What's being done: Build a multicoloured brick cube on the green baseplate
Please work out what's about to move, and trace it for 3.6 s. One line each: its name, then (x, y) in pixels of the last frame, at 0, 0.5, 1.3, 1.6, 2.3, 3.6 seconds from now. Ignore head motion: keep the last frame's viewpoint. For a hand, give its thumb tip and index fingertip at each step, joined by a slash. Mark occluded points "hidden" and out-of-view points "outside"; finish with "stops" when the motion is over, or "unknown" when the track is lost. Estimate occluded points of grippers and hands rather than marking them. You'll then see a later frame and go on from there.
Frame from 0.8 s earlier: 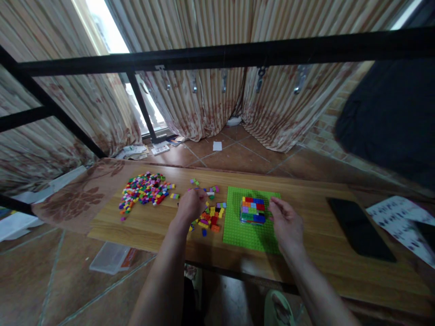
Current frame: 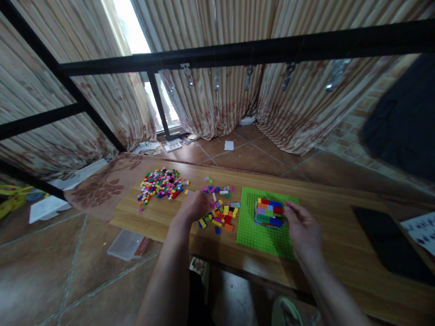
small black brick: hidden hidden hidden hidden (251, 204) (289, 214)
left hand: (209, 208)/(210, 209) (221, 204)/(226, 203) (225, 212)/(234, 210) (221, 213)/(234, 210) (252, 210)/(257, 206) (252, 198)/(253, 191)
right hand: (285, 206)/(284, 202) (285, 207)/(283, 202) (285, 207)/(285, 203) (284, 207)/(283, 203) (280, 211)/(277, 203) (291, 218)/(288, 212)

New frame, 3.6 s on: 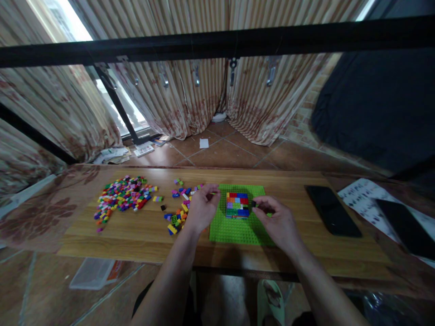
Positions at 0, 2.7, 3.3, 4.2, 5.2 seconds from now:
small black brick: (254, 205) hidden (244, 205) stops
left hand: (220, 196)/(221, 188) (243, 204)/(234, 192) (170, 189)/(168, 185) (171, 198)/(172, 198) (228, 204)/(226, 201)

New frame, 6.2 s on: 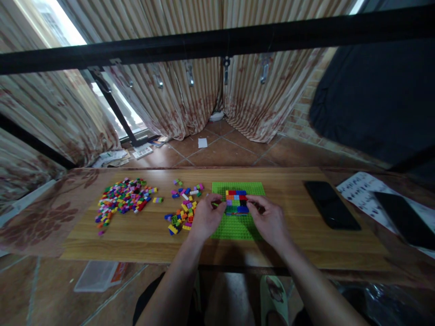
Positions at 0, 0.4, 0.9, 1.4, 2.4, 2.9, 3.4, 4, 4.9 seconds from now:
small blue brick: (191, 235) (191, 235) (191, 235) (191, 235) (191, 235) (194, 232) (197, 230) (196, 227) hidden
left hand: (224, 204)/(224, 200) (224, 203)/(225, 200) (229, 206)/(230, 204) (224, 205)/(227, 204) (188, 187)/(187, 185) (188, 188)/(187, 187) (167, 190)/(166, 189) (178, 227)/(179, 222) (217, 224)/(215, 229)
right hand: (249, 203)/(244, 198) (248, 198)/(248, 198) (244, 198)/(245, 198) (249, 196)/(249, 198) (197, 243)/(191, 238) (192, 238)/(189, 238) (198, 232)/(193, 233) (201, 228)/(197, 228) (214, 227)/(209, 221)

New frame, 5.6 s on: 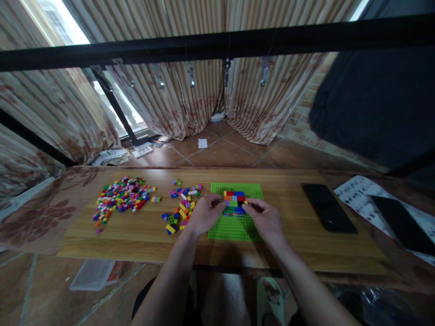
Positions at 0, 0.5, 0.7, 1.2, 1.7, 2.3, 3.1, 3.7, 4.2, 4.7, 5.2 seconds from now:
orange brick: hidden hidden hidden hidden hidden hidden (201, 227) (203, 228) (216, 217) (242, 210) (242, 210)
left hand: (225, 204)/(226, 205) (226, 204)/(228, 206) (227, 205)/(228, 207) (227, 205)/(228, 207) (227, 204)/(226, 208) (207, 191)/(208, 197) (178, 181)/(178, 183) (180, 182)/(180, 184) (195, 191)/(195, 192) (229, 205)/(223, 196) (234, 208)/(227, 196)
right hand: (243, 204)/(243, 201) (248, 202)/(245, 201) (245, 202)/(244, 201) (244, 202)/(245, 202) (243, 202)/(246, 203) (256, 195)/(255, 197) (216, 230)/(211, 229) (204, 231)/(199, 229) (220, 222)/(212, 218) (246, 214)/(240, 212) (248, 212)/(244, 209)

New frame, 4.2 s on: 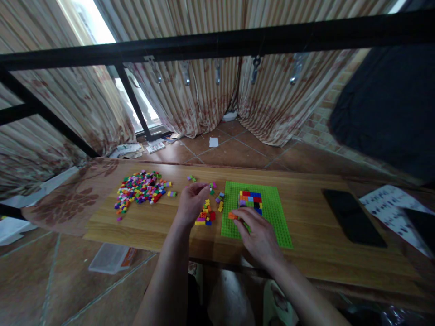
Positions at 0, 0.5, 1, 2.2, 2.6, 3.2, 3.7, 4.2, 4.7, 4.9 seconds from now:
orange brick: (232, 216) (260, 211) stops
left hand: (213, 188)/(212, 189) (245, 204)/(238, 196) (250, 208)/(242, 196) (255, 207)/(246, 198) (254, 207)/(246, 199) (254, 207)/(246, 199) (254, 207)/(246, 198) (253, 207)/(245, 198) (243, 209)/(243, 198) (245, 210)/(242, 198)
right hand: (237, 221)/(228, 216) (263, 215)/(257, 212) (265, 213)/(261, 210) (259, 206)/(259, 206) (259, 206)/(259, 206) (259, 206)/(259, 206) (259, 206)/(258, 206) (258, 206)/(258, 206) (269, 198)/(266, 198) (258, 205)/(262, 192)

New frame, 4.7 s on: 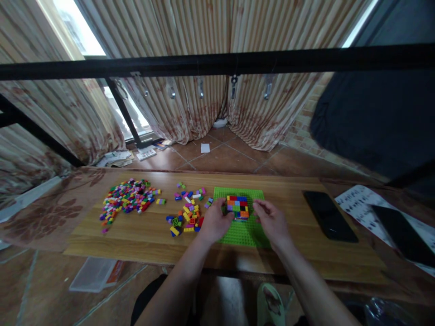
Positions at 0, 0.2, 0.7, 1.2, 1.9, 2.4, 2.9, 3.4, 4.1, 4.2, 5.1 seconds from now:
left hand: (231, 214)/(231, 203) (233, 214)/(230, 203) (233, 214)/(233, 205) (231, 215)/(233, 213) (229, 221)/(232, 220) (243, 206)/(233, 198) (249, 211)/(231, 197) (248, 207)/(234, 196) (185, 206)/(192, 201) (182, 209)/(190, 204) (194, 212)/(197, 212)
right hand: (253, 202)/(252, 202) (244, 209)/(248, 197) (243, 218)/(245, 196) (244, 217)/(246, 196) (243, 218)/(250, 193) (251, 203)/(250, 195) (254, 208)/(252, 195) (254, 204)/(251, 196) (271, 198)/(261, 199) (273, 198)/(262, 199) (270, 197)/(259, 200)

